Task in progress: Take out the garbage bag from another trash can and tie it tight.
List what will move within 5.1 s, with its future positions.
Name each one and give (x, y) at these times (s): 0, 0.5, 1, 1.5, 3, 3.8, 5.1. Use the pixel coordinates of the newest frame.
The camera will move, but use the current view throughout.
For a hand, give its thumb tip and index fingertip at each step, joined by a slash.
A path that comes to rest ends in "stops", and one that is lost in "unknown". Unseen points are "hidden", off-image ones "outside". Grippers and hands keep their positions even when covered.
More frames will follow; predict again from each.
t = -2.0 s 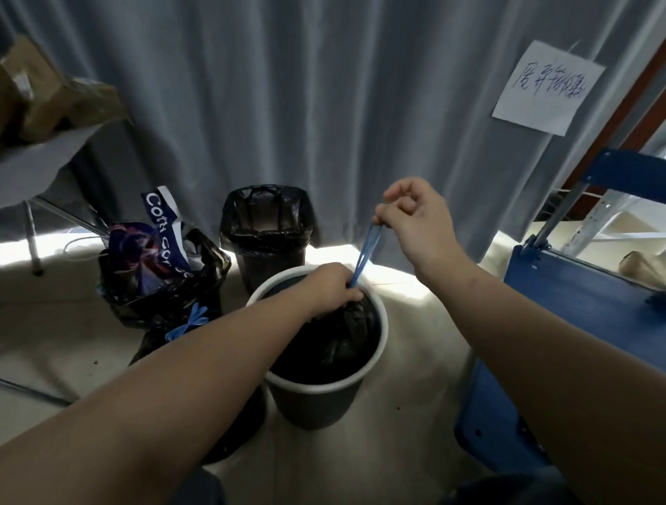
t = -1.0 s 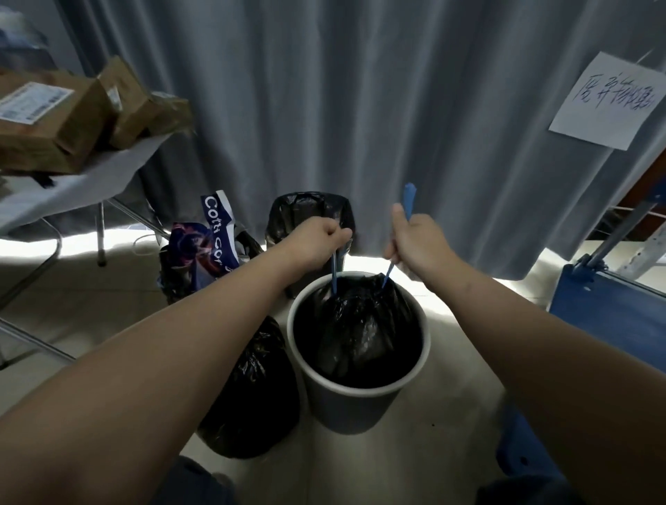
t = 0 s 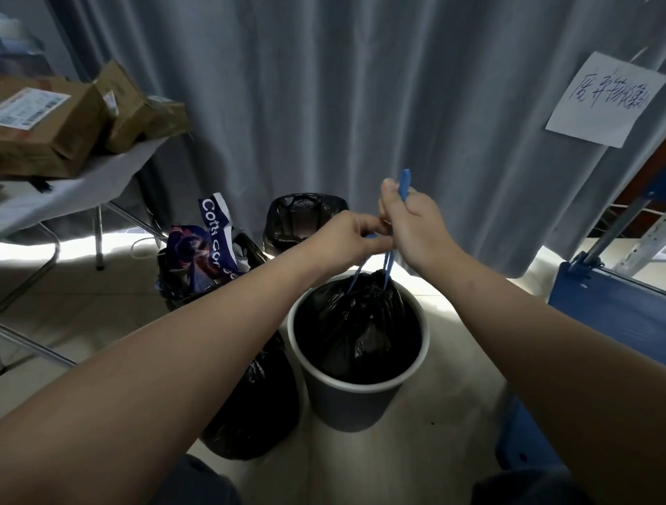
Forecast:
filled black garbage bag with blue drawstring: (357, 329) (348, 322) (347, 343) (338, 336) (352, 332) stops
left hand: (393, 243)/(394, 248) (362, 189)/(366, 212) (332, 205)/(339, 222) (338, 208)/(341, 226) (347, 249)/(338, 263) (361, 286)/(360, 286) (323, 265)/(324, 277)
right hand: (383, 176)/(389, 216) (328, 251)/(328, 252) (337, 308)/(346, 311) (309, 301)/(314, 303) (354, 247)/(346, 275) (356, 281)/(355, 277) (407, 305)/(400, 310)

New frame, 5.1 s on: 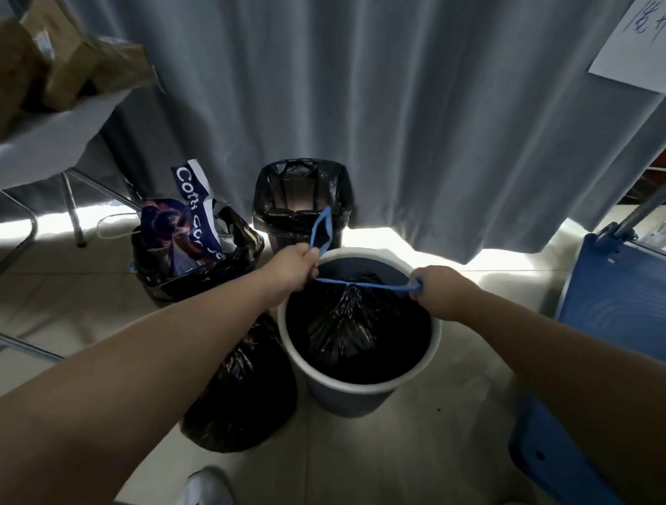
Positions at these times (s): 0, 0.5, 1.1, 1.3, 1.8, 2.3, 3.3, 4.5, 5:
left hand: (317, 246)/(318, 261) (324, 225)/(327, 238) (345, 223)/(350, 237) (334, 220)/(341, 233) (343, 203)/(338, 235) (335, 242)/(318, 259) (349, 261)/(361, 254) (332, 259)/(332, 261) (342, 252)/(342, 244)
right hand: (416, 292)/(408, 298) (366, 242)/(375, 244) (344, 226)/(343, 231) (337, 250)/(335, 257) (347, 262)/(345, 275) (355, 254)/(348, 265) (367, 273)/(362, 262) (361, 242)/(367, 258) (363, 247)/(371, 260)

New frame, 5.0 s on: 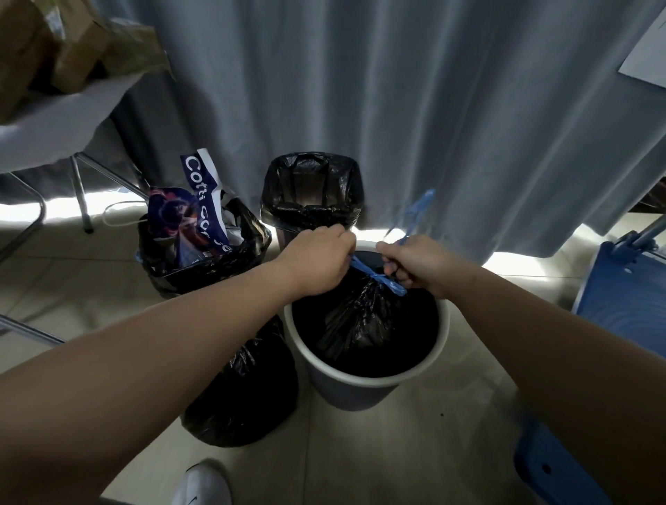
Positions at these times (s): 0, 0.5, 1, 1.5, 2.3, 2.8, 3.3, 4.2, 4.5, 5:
filled black garbage bag with blue drawstring: (359, 325) (357, 325) (359, 326) (360, 325) (357, 327) (360, 325) (360, 328) (367, 339) (365, 329) (351, 288)
left hand: (352, 250)/(352, 243) (366, 242)/(367, 242) (354, 270)/(344, 273) (346, 245)/(331, 261) (365, 265)/(359, 270) (363, 262)/(360, 261) (363, 269)/(362, 274) (387, 333)/(397, 271) (361, 310)/(383, 286) (339, 218)/(345, 206)
right hand: (374, 247)/(382, 261) (350, 269)/(358, 277) (358, 245)/(349, 262) (359, 251)/(356, 263) (362, 262)/(359, 252) (364, 261)/(375, 263) (396, 279)/(404, 286) (419, 308)/(429, 289) (380, 382)/(406, 308) (372, 408)/(396, 391)

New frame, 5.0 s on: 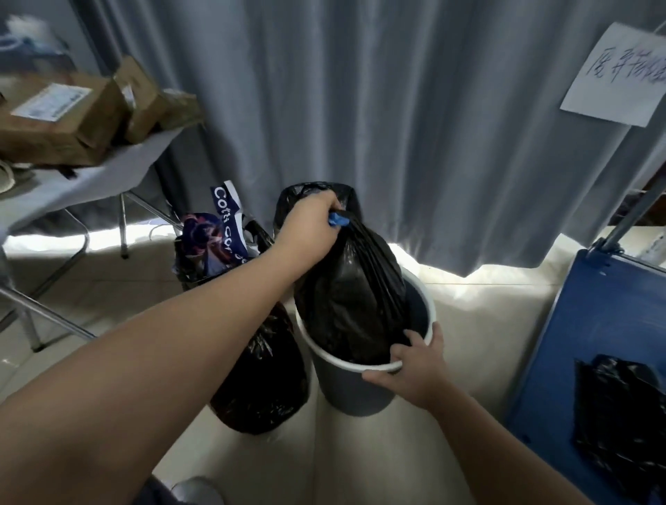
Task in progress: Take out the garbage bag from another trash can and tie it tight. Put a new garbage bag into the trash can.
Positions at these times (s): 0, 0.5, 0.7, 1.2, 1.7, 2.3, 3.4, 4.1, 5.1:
filled black garbage bag with blue drawstring: (352, 292) (275, 193) (195, 209) (257, 438) (283, 422) (302, 388) stops
new black garbage bag: hidden hidden hidden hidden hidden hidden (647, 405) outside (458, 222)
folded bundle of spare black garbage bags: (622, 422) (622, 422) (622, 422) (622, 422) (622, 422) (622, 422) (643, 443) (576, 363) (536, 416)
left hand: (332, 219)/(337, 210) (252, 43)/(249, 33) (246, 2)/outside (245, 278)/(250, 268) (306, 315)/(299, 300) (492, 310)/(489, 307) (633, 358)/(639, 362) (614, 377)/(640, 370) (448, 207)/(453, 207)
right hand: (364, 370)/(386, 361) (398, 242)/(399, 235) (329, 192)/(349, 156) (296, 332)/(306, 307) (332, 324)/(333, 310) (530, 315)/(521, 301) outside/(660, 358) outside (457, 209)/(452, 207)

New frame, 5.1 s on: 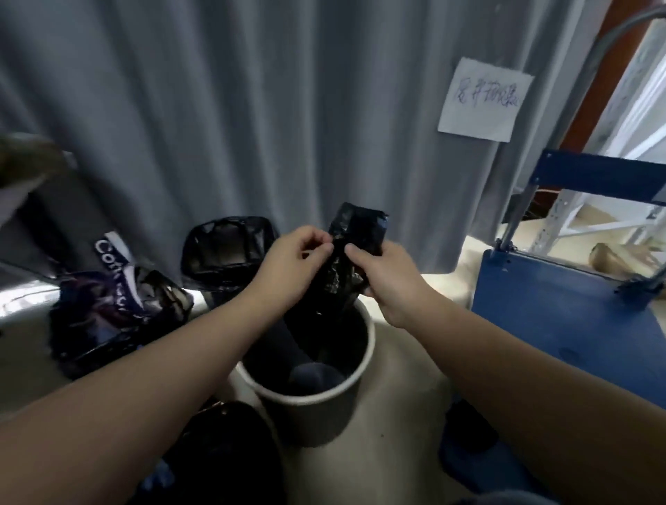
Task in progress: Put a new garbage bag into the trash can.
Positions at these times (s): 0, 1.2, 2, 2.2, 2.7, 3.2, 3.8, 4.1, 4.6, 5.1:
new black garbage bag: (346, 258) (278, 287) (280, 280) (273, 285) (229, 293) (260, 287) (260, 298) (282, 294) (276, 325) (277, 313)
left hand: (333, 245)/(337, 244) (285, 231)/(277, 250) (255, 240)/(250, 251) (196, 225)/(206, 231) (230, 234)/(231, 231) (141, 198)/(144, 196) (222, 211)/(228, 207) (218, 224)/(205, 221) (271, 243)/(254, 257) (260, 247)/(264, 258)
right hand: (343, 245)/(340, 243) (278, 249)/(286, 233) (295, 234)/(287, 235) (323, 238)/(314, 241) (331, 210)/(346, 224) (319, 290)/(325, 289) (249, 278)/(260, 233) (288, 256)/(294, 254) (264, 265)/(256, 262) (269, 249)/(262, 254)

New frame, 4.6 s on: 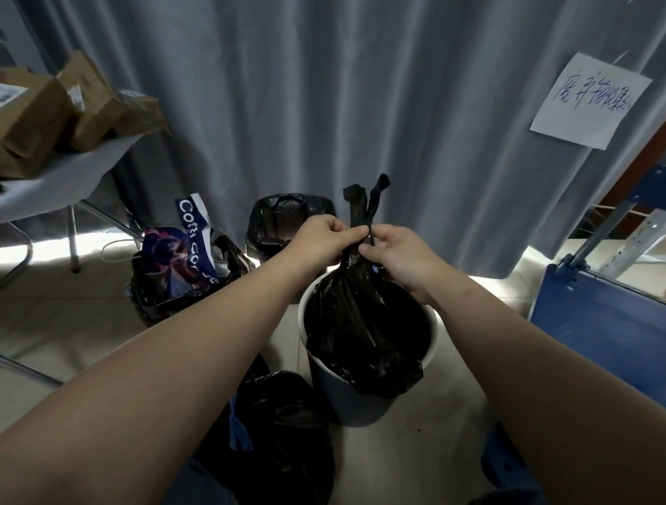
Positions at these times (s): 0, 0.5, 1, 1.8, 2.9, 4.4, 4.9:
new black garbage bag: (362, 307) (364, 296) (377, 283) (381, 202) (388, 193) (395, 295) (368, 324)
left hand: (368, 227)/(351, 238) (356, 230)/(357, 240) (259, 228)/(258, 219) (314, 88)/(313, 82) (360, 104)/(353, 97) (395, 332)/(376, 303) (381, 270)/(373, 281)
right hand: (358, 247)/(349, 243) (366, 233)/(357, 236) (476, 263)/(456, 249) (456, 120)/(455, 114) (413, 116)/(457, 103) (418, 235)/(422, 224) (360, 295)/(366, 278)

